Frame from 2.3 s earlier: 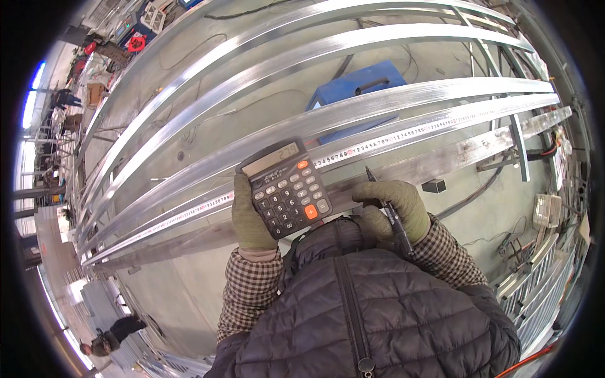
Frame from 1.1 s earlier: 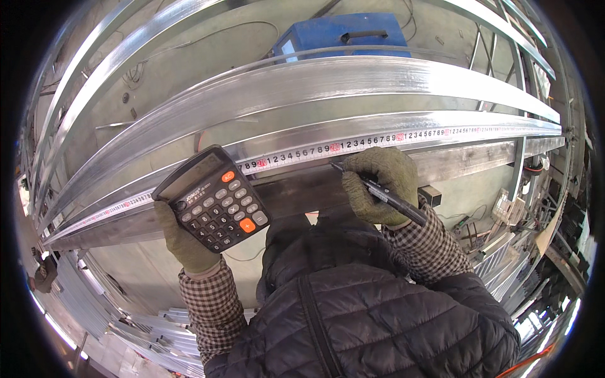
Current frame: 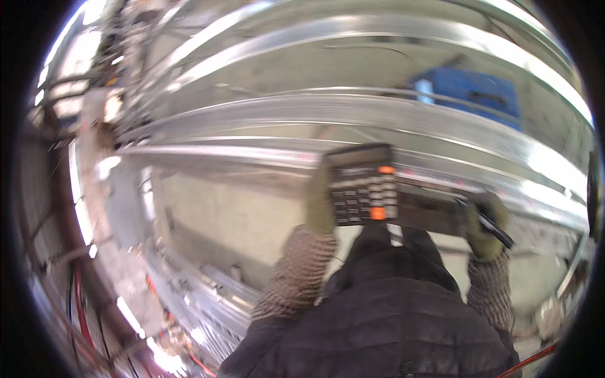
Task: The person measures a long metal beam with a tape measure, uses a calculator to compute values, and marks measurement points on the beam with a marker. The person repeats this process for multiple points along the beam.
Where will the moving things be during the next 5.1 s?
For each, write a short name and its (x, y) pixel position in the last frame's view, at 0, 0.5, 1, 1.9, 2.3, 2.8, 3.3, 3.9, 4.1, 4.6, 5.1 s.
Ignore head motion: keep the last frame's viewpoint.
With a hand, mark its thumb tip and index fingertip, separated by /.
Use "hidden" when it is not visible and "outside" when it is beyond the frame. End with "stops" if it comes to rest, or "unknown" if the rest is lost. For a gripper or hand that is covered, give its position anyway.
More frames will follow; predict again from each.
black calculator with orange keys: (362, 185) (372, 181) (359, 183) (310, 231) (298, 243) (244, 251) (230, 237) (193, 203) (181, 192) (169, 176) (188, 180)
black marker pen: (487, 224) (494, 204) (493, 192) (390, 240) (335, 232) (251, 234) (220, 222) (189, 186) (184, 179) (187, 193) (198, 205)
left hand: (314, 163)/(326, 154) (334, 157)/(353, 153) (313, 155)/(337, 151) (274, 205)/(309, 199) (267, 232)/(292, 223) (223, 239)/(243, 232) (212, 228)/(228, 222) (179, 194)/(194, 189) (169, 181)/(182, 176) (156, 163)/(170, 158) (176, 162)/(191, 155)
right hand: (467, 203)/(467, 200) (478, 187)/(478, 189) (469, 185)/(471, 187) (364, 222)/(361, 200) (317, 221)/(305, 212) (245, 231)/(236, 224) (216, 220)/(210, 212) (187, 182)/(180, 175) (183, 175)/(178, 165) (187, 184)/(184, 173) (197, 194)/(196, 182)

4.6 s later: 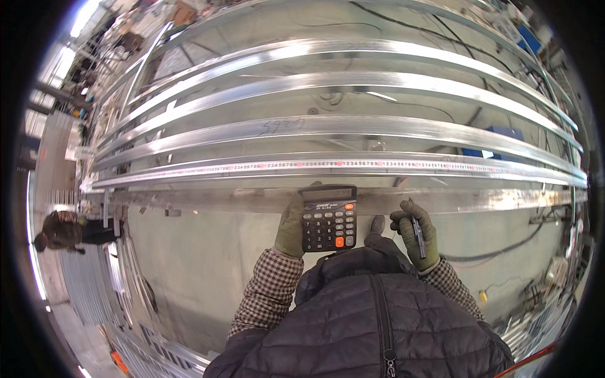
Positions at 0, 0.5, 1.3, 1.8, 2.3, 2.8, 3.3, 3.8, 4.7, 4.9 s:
black calculator with orange keys: (329, 219) (383, 222) (431, 219) (464, 212) (479, 208) (495, 198) (515, 201) (527, 202) (550, 196) (551, 192)
black marker pen: (418, 233) (444, 242) (477, 265) (487, 276) (497, 282) (500, 295) (513, 283) (531, 268) (562, 223) (563, 220)
left hand: (295, 193)/(318, 188) (371, 190)/(382, 183) (429, 184)/(434, 184) (472, 189)/(470, 192) (486, 177)/(485, 183) (502, 170)/(501, 180) (523, 177)/(520, 187) (531, 180)/(529, 188) (550, 175)/(549, 184) (551, 172)/(550, 178)
right hand: (403, 224)/(403, 206) (432, 230)/(439, 213) (473, 251)/(479, 239) (487, 261)/(493, 252) (497, 268)/(505, 260) (503, 282)/(508, 275) (515, 272)/(518, 267) (532, 257)/(534, 253) (557, 220)/(559, 211) (558, 214)/(561, 210)

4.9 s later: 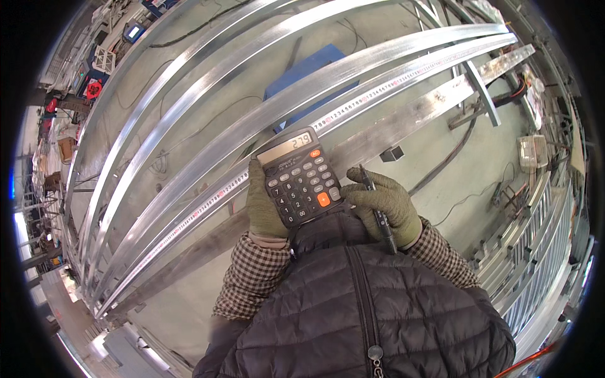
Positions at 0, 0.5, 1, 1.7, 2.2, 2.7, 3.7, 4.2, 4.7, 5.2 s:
black calculator with orange keys: (298, 178) (295, 185) (284, 179) (272, 195) (272, 194) (270, 199) (270, 205) (268, 199) stops
black marker pen: (378, 210) (374, 213) (394, 169) (380, 150) (377, 135) (385, 132) (387, 131) (379, 137) (376, 137) (387, 131)
left hand: (251, 159)/(294, 145) (245, 172)/(283, 155) (237, 174)/(262, 158) (226, 195)/(247, 178) (225, 194)/(247, 177) (224, 196)/(245, 181) (220, 206)/(236, 188) (220, 203)/(237, 182) (220, 201)/(237, 182) (221, 199)/(243, 180)
right hand: (356, 203)/(347, 198) (351, 209)/(340, 203) (369, 169)/(357, 154) (353, 150)/(351, 142) (348, 135)/(349, 126) (355, 132)/(358, 126) (359, 134)/(361, 125) (353, 136)/(350, 128) (352, 134)/(350, 127) (355, 130)/(356, 123)

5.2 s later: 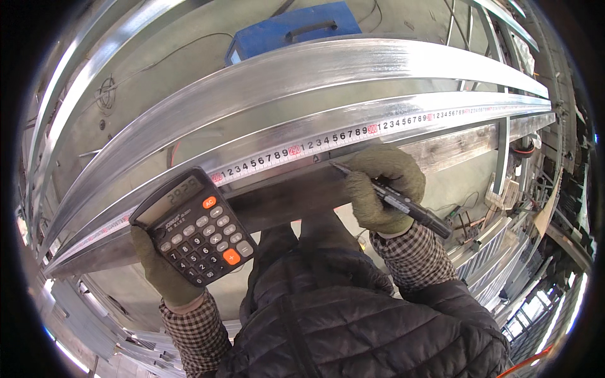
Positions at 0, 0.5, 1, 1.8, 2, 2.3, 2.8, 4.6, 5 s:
black calculator with orange keys: (194, 227) (240, 230) (316, 268) (425, 242) (435, 231) (433, 221) (424, 220) (431, 227) (439, 211)
black marker pen: (393, 198) (413, 265) (409, 324) (440, 293) (435, 295) (437, 298) (442, 276) (472, 277) (477, 265)
left hand: (132, 231)/(163, 193) (144, 233)/(190, 178) (205, 253)/(312, 201) (396, 230)/(445, 181) (419, 210)/(447, 175) (428, 200)/(437, 175) (391, 191)/(443, 161) (415, 205)/(448, 172) (423, 185)/(447, 151)
right hand: (345, 171)/(350, 164) (369, 242)/(379, 234) (367, 319)/(374, 326) (407, 295)/(425, 293) (399, 306)/(414, 305) (404, 306)/(422, 308) (413, 275)/(430, 275) (436, 279)/(458, 278) (450, 267)/(469, 266)

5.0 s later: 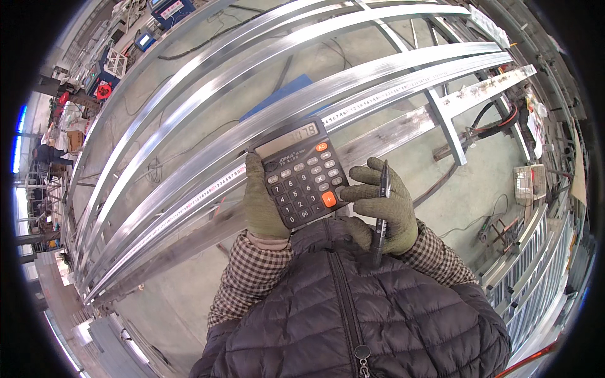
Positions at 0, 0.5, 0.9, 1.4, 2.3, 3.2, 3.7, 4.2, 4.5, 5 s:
black calculator with orange keys: (301, 174) (304, 171) (283, 163) (277, 166) (257, 182) (257, 181) (257, 182) (260, 177) (280, 152) (311, 137)
black marker pen: (382, 214) (396, 191) (400, 178) (397, 137) (347, 142) (344, 143) (345, 142) (348, 133) (365, 159) (397, 150)
left hand: (247, 154)/(292, 139) (257, 153)/(295, 141) (239, 149)/(266, 137) (235, 159)/(256, 148) (213, 186)/(233, 169) (214, 189)/(232, 169) (212, 193)/(230, 172) (216, 178)/(239, 162) (234, 150)/(263, 135) (266, 125)/(296, 115)
right hand: (352, 222)/(351, 208) (373, 196)/(368, 177) (387, 174)/(377, 155) (376, 134)/(371, 127) (321, 149)/(320, 136) (320, 152)/(319, 140) (320, 151)/(318, 141) (323, 137)/(322, 129) (346, 160)/(327, 157) (366, 154)/(359, 141)

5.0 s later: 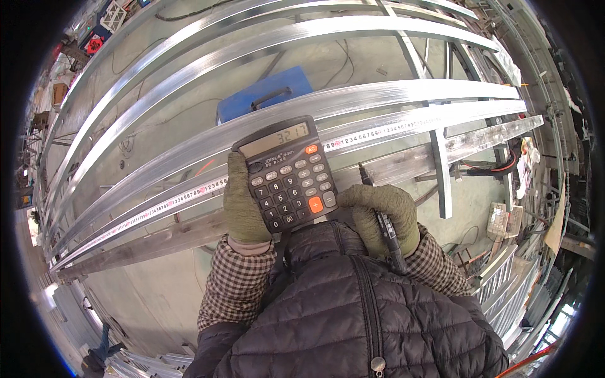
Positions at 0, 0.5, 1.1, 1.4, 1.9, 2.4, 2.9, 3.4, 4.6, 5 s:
black calculator with orange keys: (285, 175) (302, 171) (264, 185) (270, 181) (265, 186) (263, 191) (266, 183) (263, 186) (362, 164) (376, 162)
black marker pen: (383, 219) (419, 196) (400, 190) (390, 182) (385, 166) (386, 166) (385, 167) (385, 168) (436, 219) (458, 196)
left hand: (233, 152)/(273, 140) (249, 156)/(282, 140) (213, 174)/(240, 155) (221, 173)/(247, 155) (215, 178)/(239, 158) (209, 186)/(232, 167) (215, 181)/(239, 161) (212, 183)/(237, 163) (309, 128)/(358, 126) (335, 133)/(363, 130)
right hand: (346, 212)/(342, 198) (392, 191)/(386, 172) (373, 189)/(369, 174) (362, 179)/(360, 170) (357, 160)/(357, 149) (356, 161)/(355, 152) (355, 163)/(353, 154) (356, 164)/(356, 156) (409, 209)/(409, 194) (436, 190)/(434, 177)

